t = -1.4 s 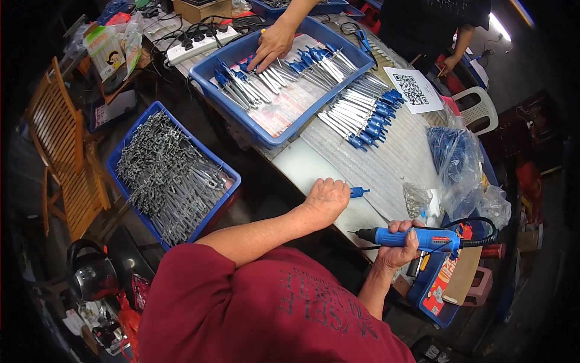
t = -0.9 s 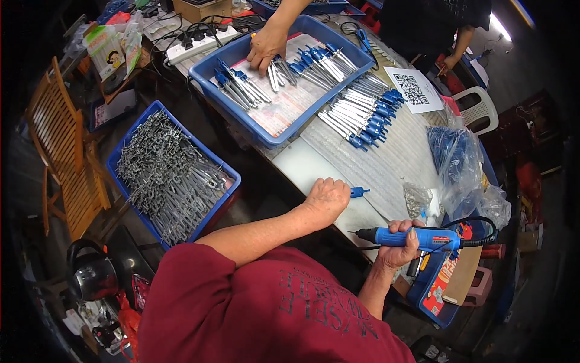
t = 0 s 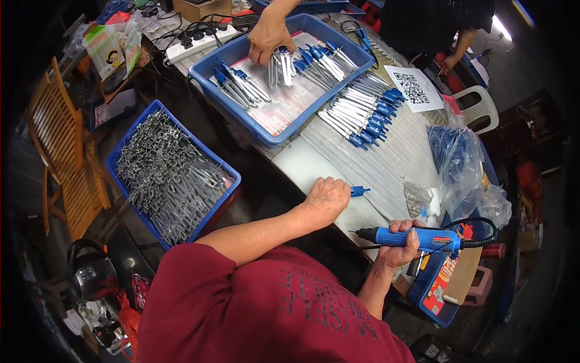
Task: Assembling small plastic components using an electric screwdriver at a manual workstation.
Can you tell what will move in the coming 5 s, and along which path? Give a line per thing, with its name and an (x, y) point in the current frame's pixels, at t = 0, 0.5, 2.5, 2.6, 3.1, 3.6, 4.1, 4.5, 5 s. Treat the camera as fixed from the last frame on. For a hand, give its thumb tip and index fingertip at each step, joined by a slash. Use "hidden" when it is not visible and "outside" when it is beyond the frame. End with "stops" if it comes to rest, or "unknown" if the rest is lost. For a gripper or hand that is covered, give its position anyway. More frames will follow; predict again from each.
left hand: (337, 199)/(339, 195) (337, 198)/(339, 196) (336, 198)/(339, 196) (336, 198)/(339, 196) (337, 200)/(339, 198) (337, 202)/(338, 197) (257, 74)/(260, 63) (255, 74)/(259, 74) (273, 76)/(279, 73)

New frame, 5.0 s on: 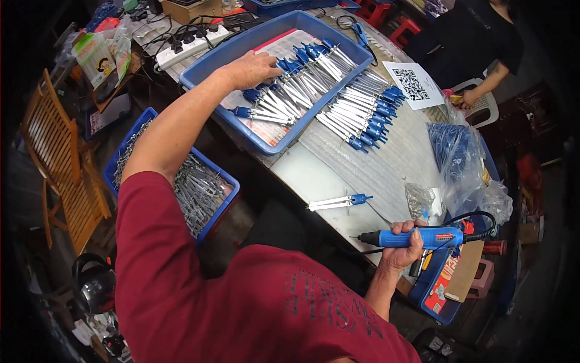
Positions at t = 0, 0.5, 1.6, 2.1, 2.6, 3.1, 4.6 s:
left hand: (268, 78)/(274, 75) (265, 84)/(268, 79) (244, 114)/(246, 107) (247, 93)/(250, 89) (252, 91)/(255, 89) (252, 92)/(255, 88) (242, 118)/(244, 107)

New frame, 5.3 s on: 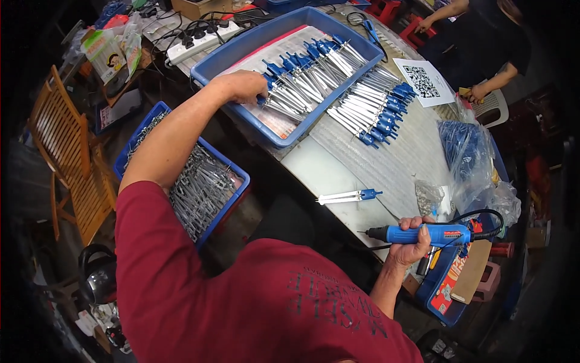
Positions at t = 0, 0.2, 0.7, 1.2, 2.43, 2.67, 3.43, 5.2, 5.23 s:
blue electric screwdriver: (423, 234) (423, 235) (421, 238) (421, 239) (436, 245) (434, 241) (430, 233) (442, 243) (441, 243)
silver drawing compass with blue head: (351, 196) (351, 196) (351, 196) (353, 195) (342, 231) (342, 231) (343, 232) (317, 132) (312, 122)
left hand: (251, 104)/(255, 99) (250, 101)/(254, 97) (287, 92)/(288, 88) (351, 201)/(348, 189) (346, 232)/(343, 236) (347, 233)/(345, 238) (348, 234)/(345, 239) (325, 158)/(324, 161) (317, 137)/(316, 139)
right hand: (424, 228)/(427, 217) (424, 229)/(427, 217) (424, 232)/(428, 219) (422, 232)/(426, 220) (436, 238)/(442, 225) (431, 233)/(440, 218) (422, 224)/(432, 207) (444, 237)/(452, 223) (443, 237)/(452, 222)

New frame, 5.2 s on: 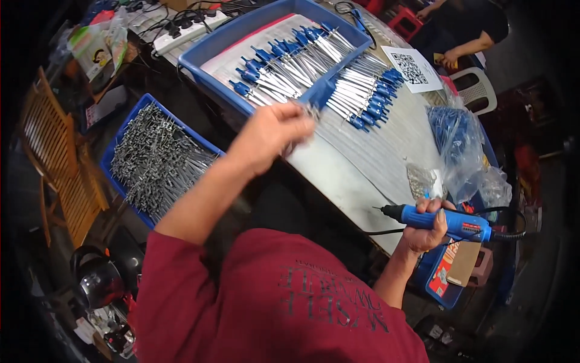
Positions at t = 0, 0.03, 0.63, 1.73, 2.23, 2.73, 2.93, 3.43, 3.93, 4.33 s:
silver drawing compass with blue head: (308, 111) (303, 101) (268, 72) (260, 85) (262, 91) (265, 86) stops
left hand: (318, 137)/(316, 141) (308, 115)/(308, 118) (268, 64)/(265, 64) (244, 73)/(237, 72) (233, 88)/(241, 75) (231, 77)/(243, 71) (226, 69)/(236, 66) (224, 66)/(231, 65) (230, 79)/(234, 75) (229, 79)/(234, 76)
right hand: (440, 215)/(448, 201) (440, 215)/(447, 200) (434, 212)/(441, 197) (431, 209)/(439, 194) (430, 208)/(437, 193) (430, 210)/(437, 195) (430, 210)/(437, 195) (430, 210)/(438, 195) (429, 212)/(435, 197) (428, 213)/(434, 199)

